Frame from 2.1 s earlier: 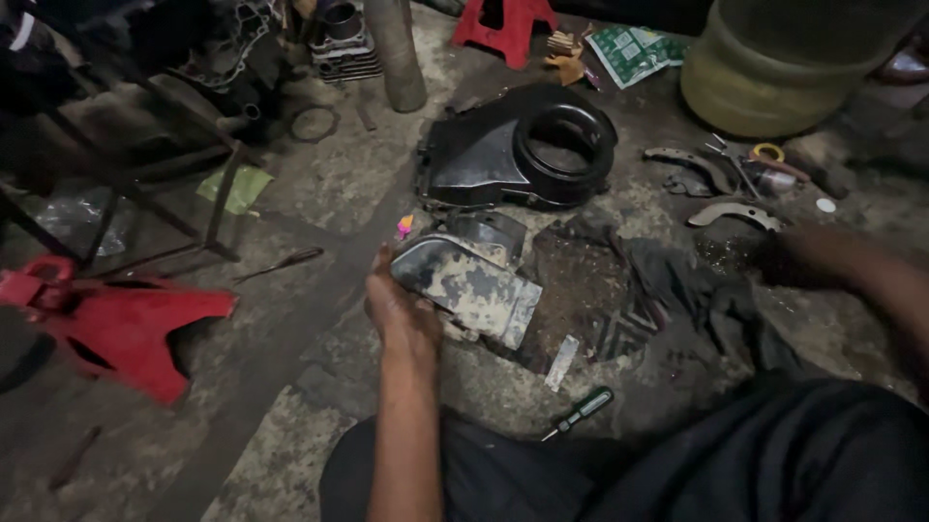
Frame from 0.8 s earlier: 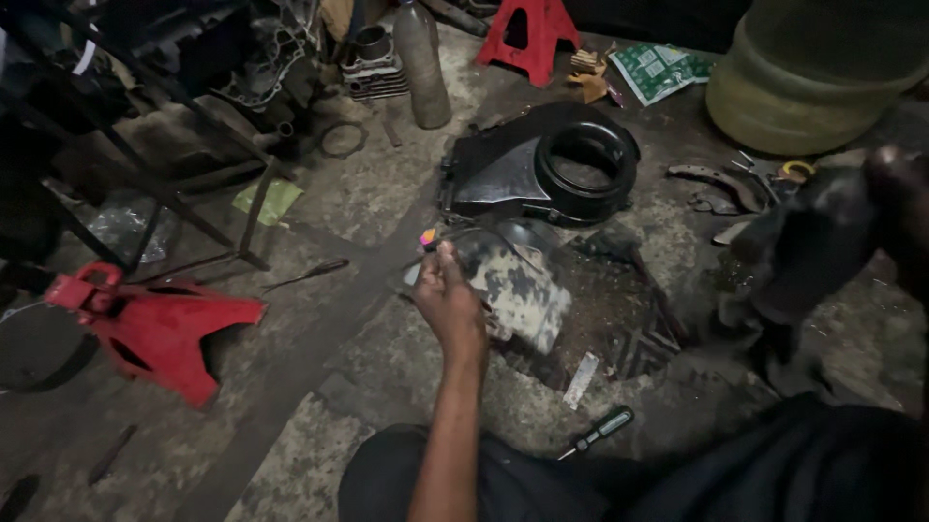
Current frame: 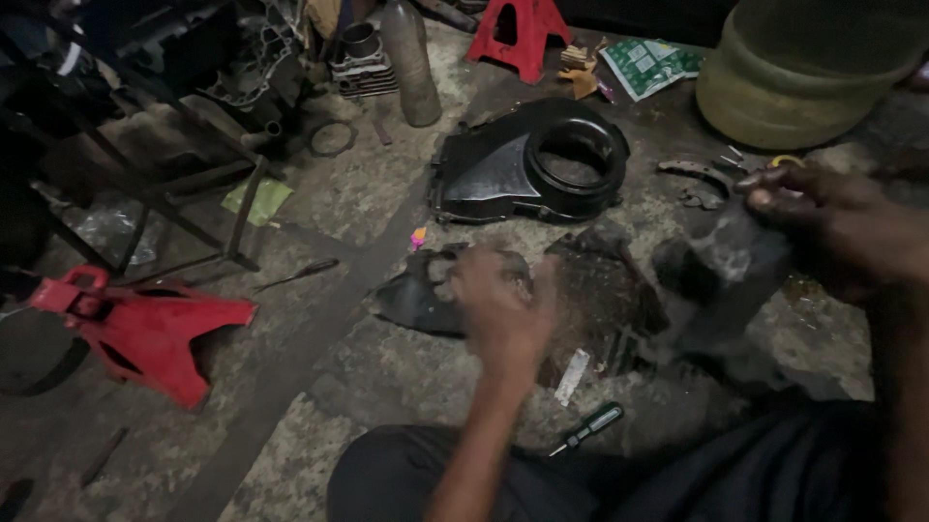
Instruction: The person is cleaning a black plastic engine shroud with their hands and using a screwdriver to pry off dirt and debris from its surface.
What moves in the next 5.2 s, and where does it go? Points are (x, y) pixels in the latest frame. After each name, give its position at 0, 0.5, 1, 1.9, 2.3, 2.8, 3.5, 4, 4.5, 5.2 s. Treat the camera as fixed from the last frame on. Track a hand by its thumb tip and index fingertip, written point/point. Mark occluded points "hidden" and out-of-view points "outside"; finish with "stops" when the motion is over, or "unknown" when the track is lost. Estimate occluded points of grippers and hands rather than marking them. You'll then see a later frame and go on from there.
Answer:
dirty black plastic engine shroud: (440, 290) (462, 299) (462, 299) (462, 299) (462, 299) (469, 285) (484, 298) (535, 248) (551, 239) (551, 239)
dark grey rag: (733, 276) (689, 282) (728, 309) (664, 341) (633, 338) (638, 311) (621, 309) (586, 265) (590, 264) (611, 285)
left hand: (554, 260)/(508, 257) (675, 317)/(637, 283) (650, 308)/(621, 288) (622, 276)/(610, 278) (611, 281)/(602, 256) (495, 264)/(448, 275) (463, 278)/(477, 240) (501, 268)/(511, 213) (534, 256)/(526, 213) (526, 255)/(519, 215)
right hand: (753, 195)/(737, 193) (715, 213)/(680, 208) (743, 246)/(725, 241) (701, 301)/(708, 297) (635, 319)/(620, 301) (632, 241)/(623, 259) (625, 227)/(598, 252) (571, 253)/(575, 223) (569, 252)/(579, 230) (593, 224)/(594, 208)

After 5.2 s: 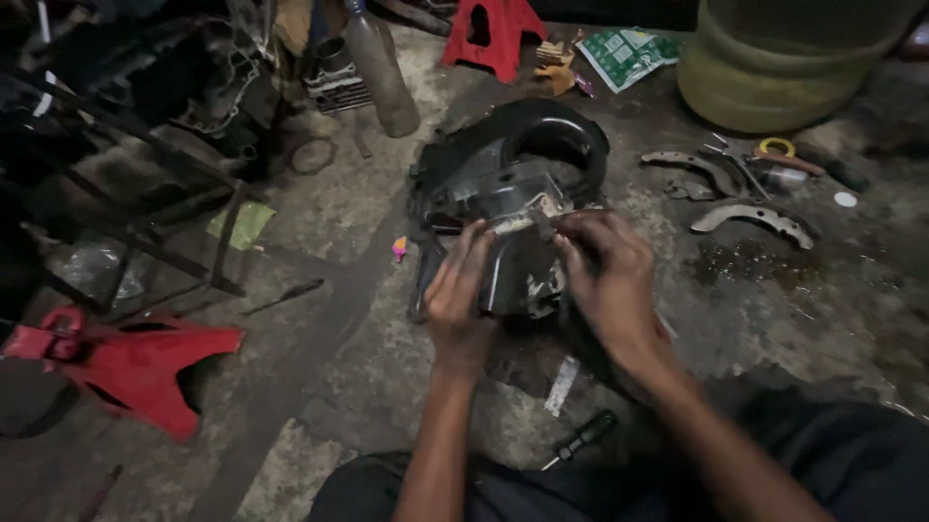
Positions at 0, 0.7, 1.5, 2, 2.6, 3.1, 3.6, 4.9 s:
dirty black plastic engine shroud: (511, 254) (505, 243) (511, 250) (486, 228) (499, 241) (507, 254) (494, 246) (476, 220)
dark grey rag: (581, 297) (543, 301) (569, 264) (499, 321) (573, 305) (580, 307) (566, 311) (540, 296)
left hand: (497, 267)/(483, 228) (494, 262)/(472, 223) (487, 273)/(482, 228) (456, 247)/(426, 214) (475, 253)/(461, 217) (467, 278)/(474, 223) (457, 258)/(454, 218) (439, 240)/(429, 199)
right hand: (561, 232)/(561, 215) (517, 270)/(517, 256) (551, 228)/(548, 212) (494, 284)/(488, 269) (571, 236)/(572, 220) (582, 223)/(579, 205) (547, 240)/(551, 231) (541, 250)/(541, 234)

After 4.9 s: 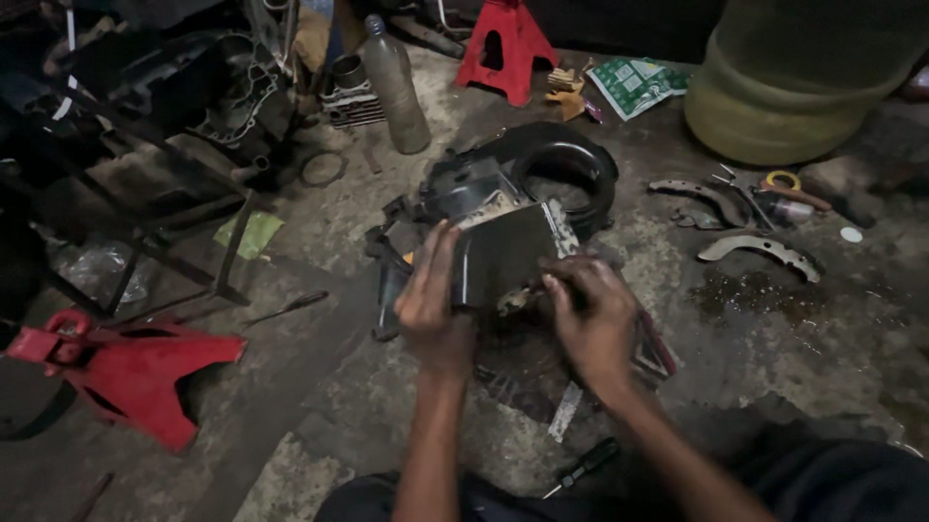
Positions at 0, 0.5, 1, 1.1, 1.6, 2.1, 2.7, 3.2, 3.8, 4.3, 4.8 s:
dirty black plastic engine shroud: (493, 249) (511, 276) (497, 276) (504, 278) (501, 283) (472, 266) (488, 321) (495, 325) (506, 323) (501, 323) (518, 328)
dark grey rag: (552, 326) (586, 329) (574, 338) (592, 329) (586, 336) (555, 336) (576, 336) (666, 321) (653, 345) (629, 319) (603, 330)
left hand: (454, 267)/(448, 227) (474, 295)/(484, 242) (446, 300)/(466, 236) (460, 293)/(475, 241) (446, 289)/(466, 240) (439, 294)/(435, 233) (456, 261)/(448, 275) (496, 267)/(462, 278) (502, 349)/(469, 320) (461, 299)/(454, 303) (475, 299)/(457, 327)
right hand: (553, 280)/(554, 265) (589, 259)/(588, 247) (569, 267)/(575, 259) (583, 253)/(591, 246) (574, 267)/(579, 254) (551, 292)/(559, 280) (563, 285)/(566, 276) (684, 248)/(688, 241) (644, 280)/(640, 271) (628, 260)/(626, 241) (600, 265)/(601, 250)

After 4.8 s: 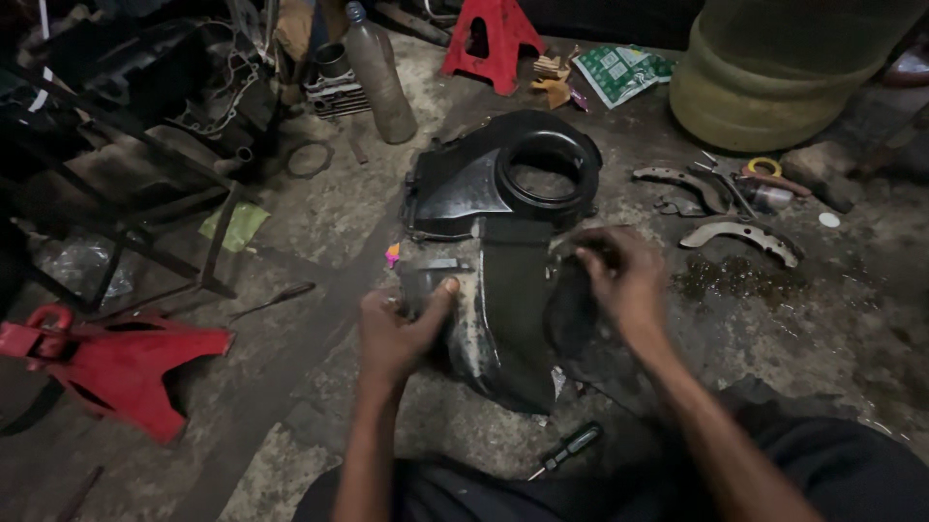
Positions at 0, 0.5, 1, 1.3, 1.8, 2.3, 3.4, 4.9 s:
dirty black plastic engine shroud: (496, 312) (448, 290) (491, 303) (510, 324) (486, 281) (451, 256) (453, 255) (465, 263)
dark grey rag: (581, 312) (534, 339) (535, 338) (544, 326) (540, 335) (529, 350) (550, 344) (517, 338)
left hand: (453, 284)/(436, 312) (424, 257)/(409, 277) (470, 263)/(463, 302) (491, 266)/(480, 302) (452, 246)/(455, 282) (393, 233)/(409, 276) (381, 240)/(408, 283) (410, 241)/(432, 282)
right hand: (577, 248)/(577, 232) (502, 318)/(502, 298) (515, 322)/(503, 295) (520, 282)/(517, 260) (523, 294)/(520, 272) (522, 314)/(509, 290) (531, 292)/(516, 262) (498, 275)/(495, 259)

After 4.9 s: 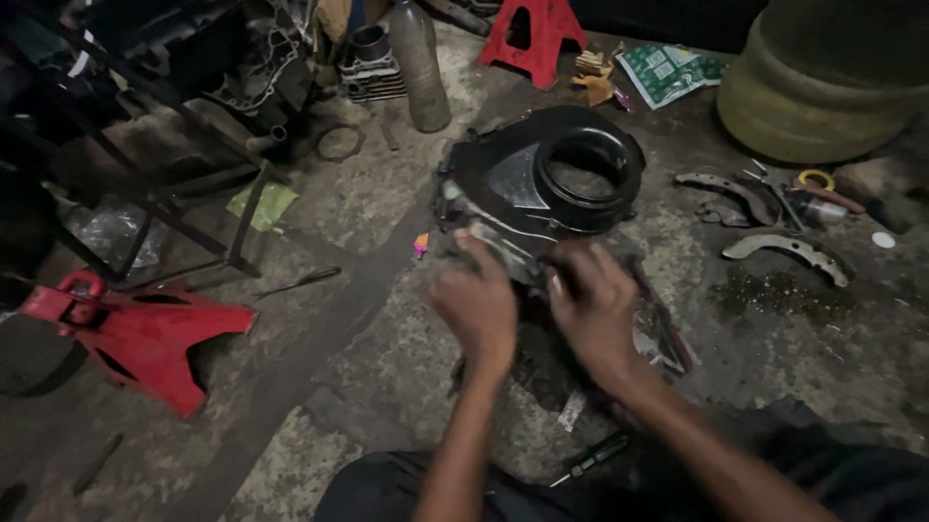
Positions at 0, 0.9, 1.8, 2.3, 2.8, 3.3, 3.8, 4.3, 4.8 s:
dirty black plastic engine shroud: (515, 258) (557, 276) (549, 256) (560, 269) (555, 276) (555, 260) (561, 266) (575, 278) (562, 260)
dark grey rag: (566, 341) (595, 358) (589, 352) (590, 352) (587, 352) (594, 337) (604, 338) (610, 350) (604, 328)
left hand: (462, 231)/(478, 274) (529, 260)/(522, 236) (513, 222)/(535, 269) (549, 260)/(539, 237) (526, 227)/(550, 256) (524, 235)/(535, 272) (539, 251)/(538, 268) (558, 264)/(561, 292) (544, 234)/(541, 278)
right hand: (550, 274)/(550, 256) (579, 252)/(578, 227) (551, 268)/(551, 235) (574, 255)/(572, 236) (576, 266)/(563, 234) (597, 246)/(589, 220) (586, 247)/(591, 232) (595, 235)/(596, 223) (607, 231)/(601, 213)

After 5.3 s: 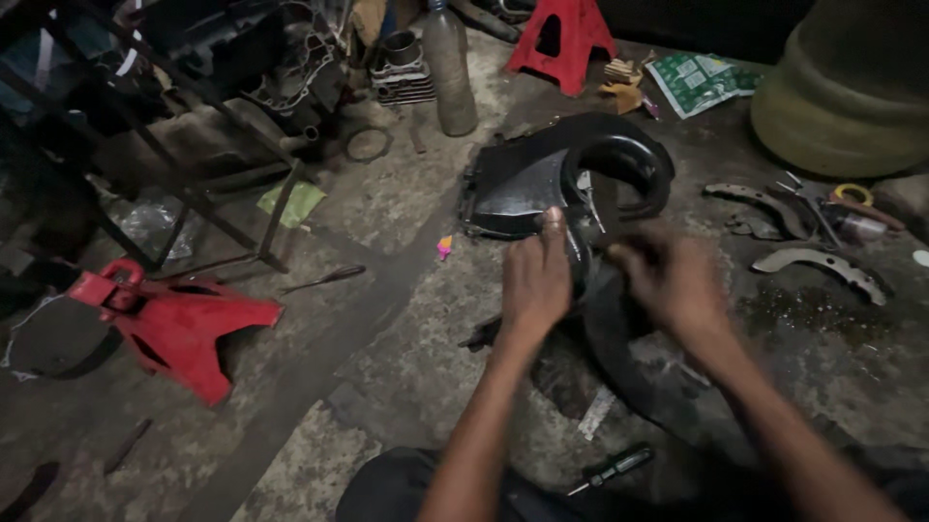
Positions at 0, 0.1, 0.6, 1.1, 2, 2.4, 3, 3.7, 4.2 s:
dirty black plastic engine shroud: (581, 246) (589, 257) (634, 281) (553, 266) (572, 230) (544, 232) (555, 229) (526, 231) (544, 228)
dark grey rag: (621, 331) (634, 312) (653, 349) (626, 354) (618, 335) (624, 350) (605, 349) (581, 344) (597, 337)
left hand: (562, 229)/(557, 212) (563, 223)/(563, 257) (631, 247)/(605, 291) (517, 237)/(505, 220) (552, 238)/(578, 256) (510, 241)/(553, 215) (515, 242)/(570, 225) (490, 252)/(496, 232) (526, 254)/(513, 226)
right hand: (622, 248)/(625, 233) (656, 224)/(659, 212) (672, 229)/(674, 202) (600, 277)/(596, 256) (604, 250)/(607, 220) (606, 283)/(586, 258) (595, 276)/(587, 247) (578, 309)/(552, 276) (582, 282)/(569, 250)

